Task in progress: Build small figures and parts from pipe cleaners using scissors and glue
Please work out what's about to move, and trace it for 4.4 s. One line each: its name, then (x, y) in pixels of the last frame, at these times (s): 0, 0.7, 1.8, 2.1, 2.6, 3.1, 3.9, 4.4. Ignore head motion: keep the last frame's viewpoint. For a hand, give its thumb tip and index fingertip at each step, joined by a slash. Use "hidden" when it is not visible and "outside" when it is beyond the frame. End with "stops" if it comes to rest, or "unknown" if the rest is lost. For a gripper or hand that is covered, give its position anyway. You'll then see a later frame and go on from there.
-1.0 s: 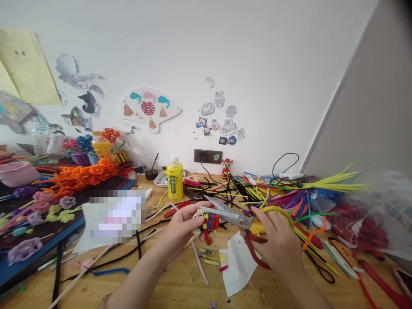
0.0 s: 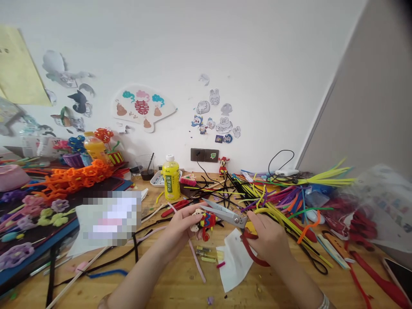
scissors with red and yellow handles: (243, 222) (245, 219) (246, 218) (246, 219) (247, 220) (244, 224) (241, 226) (234, 228)
left hand: (205, 215)/(210, 205) (207, 217)/(207, 206) (208, 214)/(205, 202) (207, 212)/(203, 204) stops
right hand: (250, 226)/(246, 215) (240, 226)/(246, 210) (246, 221)/(250, 205) (257, 220)/(251, 206) (258, 219)/(252, 210) (252, 227)/(246, 216) (246, 229)/(241, 218) (236, 232)/(235, 222)

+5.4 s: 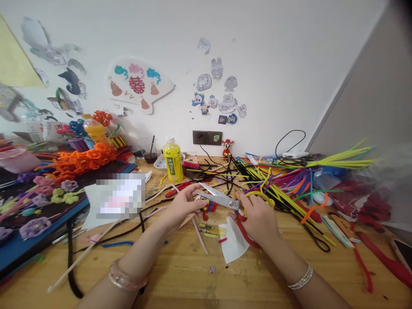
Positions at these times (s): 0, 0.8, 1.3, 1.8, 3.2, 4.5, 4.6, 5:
small multicolored pipe cleaner doll: (207, 204) (205, 199) (202, 197) (213, 209) (193, 180) (211, 203) stops
scissors with red and yellow handles: (236, 206) (237, 205) (258, 194) (255, 196) stops
yellow lighter: (207, 227) (207, 227) (207, 227) (207, 227) (207, 229) (236, 212) (239, 210) (235, 209)
left hand: (210, 202)/(208, 187) (208, 197)/(206, 186) (202, 188)/(200, 189) (217, 203)/(214, 206) (193, 185)/(191, 178) (215, 197)/(212, 193) stops
right hand: (234, 210)/(240, 196) (238, 205)/(240, 199) (259, 200)/(262, 189) (248, 197)/(244, 196) (215, 236)/(213, 229) unknown

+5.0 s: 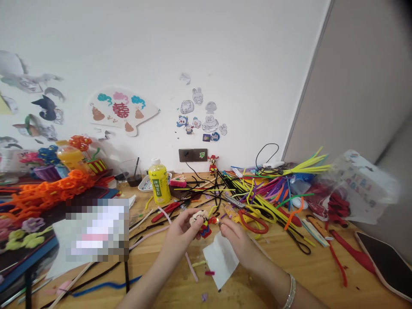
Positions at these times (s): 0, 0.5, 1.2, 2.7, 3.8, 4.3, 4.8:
small multicolored pipe cleaner doll: (203, 223) (202, 223) (203, 223) (214, 226) (213, 227) (203, 219) (206, 220)
yellow lighter: (223, 226) (222, 227) (224, 225) (231, 225) (231, 222) (228, 223) (227, 222)
left hand: (204, 218)/(202, 214) (204, 217)/(202, 213) (205, 218)/(202, 214) (214, 234)/(207, 217) (209, 222)/(212, 221) (210, 225)/(206, 219) (210, 225)/(208, 225)
right hand: (222, 225)/(223, 236) (221, 226)/(220, 235) (222, 225)/(221, 234) (221, 226)/(219, 225) (221, 222)/(219, 224) (226, 217)/(222, 226) (222, 221)/(224, 231)

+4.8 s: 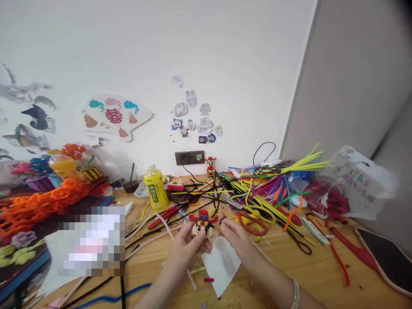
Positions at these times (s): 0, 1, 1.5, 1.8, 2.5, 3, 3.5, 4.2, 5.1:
yellow lighter: (225, 226) (226, 228) (221, 233) (220, 234) (220, 236) (219, 238) (219, 237) (219, 239) (218, 241)
left hand: (207, 230)/(206, 230) (206, 230)/(205, 226) (199, 224)/(199, 221) (199, 223)/(199, 220) (200, 225)/(201, 221) (200, 227)/(201, 217) (200, 227)/(201, 218) (202, 230)/(205, 222) (198, 225)/(199, 219)
right hand: (219, 225)/(222, 235) (216, 229)/(218, 233) (217, 233)/(220, 243) (217, 233)/(220, 242) (216, 236)/(220, 245) (217, 239)/(222, 247) (216, 238)/(218, 246) (216, 240)/(216, 246) (217, 241)/(220, 252)

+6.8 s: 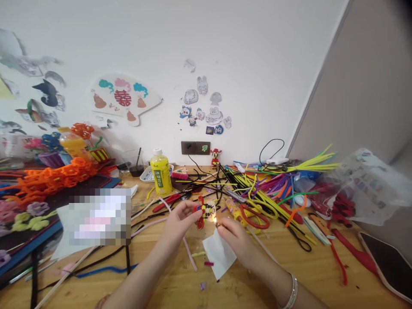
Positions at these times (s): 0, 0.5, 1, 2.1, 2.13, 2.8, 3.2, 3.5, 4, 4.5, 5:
yellow lighter: (220, 227) (220, 226) (220, 227) (224, 222) (224, 222) (220, 227) (220, 230) (220, 227) (222, 227) (221, 230) (225, 220)
right hand: (219, 228)/(223, 237) (219, 228)/(223, 237) (216, 230)/(218, 236) (222, 221)/(225, 231) (222, 221)/(225, 231) (219, 229)/(223, 237) (217, 233)/(221, 241) (215, 230)/(217, 237) (217, 230)/(219, 236) (216, 233)/(214, 233) (217, 223)/(219, 225)

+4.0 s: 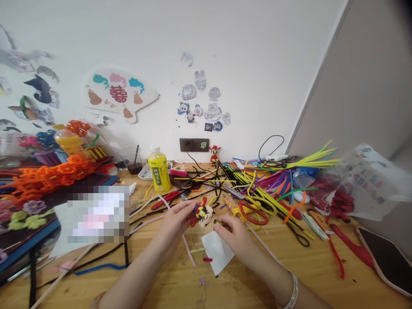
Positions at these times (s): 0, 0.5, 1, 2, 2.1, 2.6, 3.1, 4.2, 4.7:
small multicolored pipe cleaner doll: (202, 213) (201, 213) (200, 214) (208, 214) (210, 213) (211, 212) (209, 206) (211, 206) (206, 207)
yellow lighter: (220, 224) (219, 226) (223, 216) (227, 222) (227, 220) (226, 221) (232, 215) (226, 218) (228, 214)
left hand: (198, 204)/(200, 203) (197, 204)/(200, 203) (200, 204)/(202, 202) (203, 211)/(207, 199) (207, 219)/(209, 197) (213, 226)/(208, 206) (204, 214)/(207, 202) (205, 208)/(209, 201) (204, 209)/(207, 200)
right hand: (215, 226)/(218, 233) (214, 230)/(212, 230) (216, 220)/(218, 222) (211, 227)/(212, 218) (212, 225)/(213, 217) (212, 225)/(214, 214) (233, 206)/(231, 220) (224, 218)/(225, 226) (225, 211)/(228, 222)

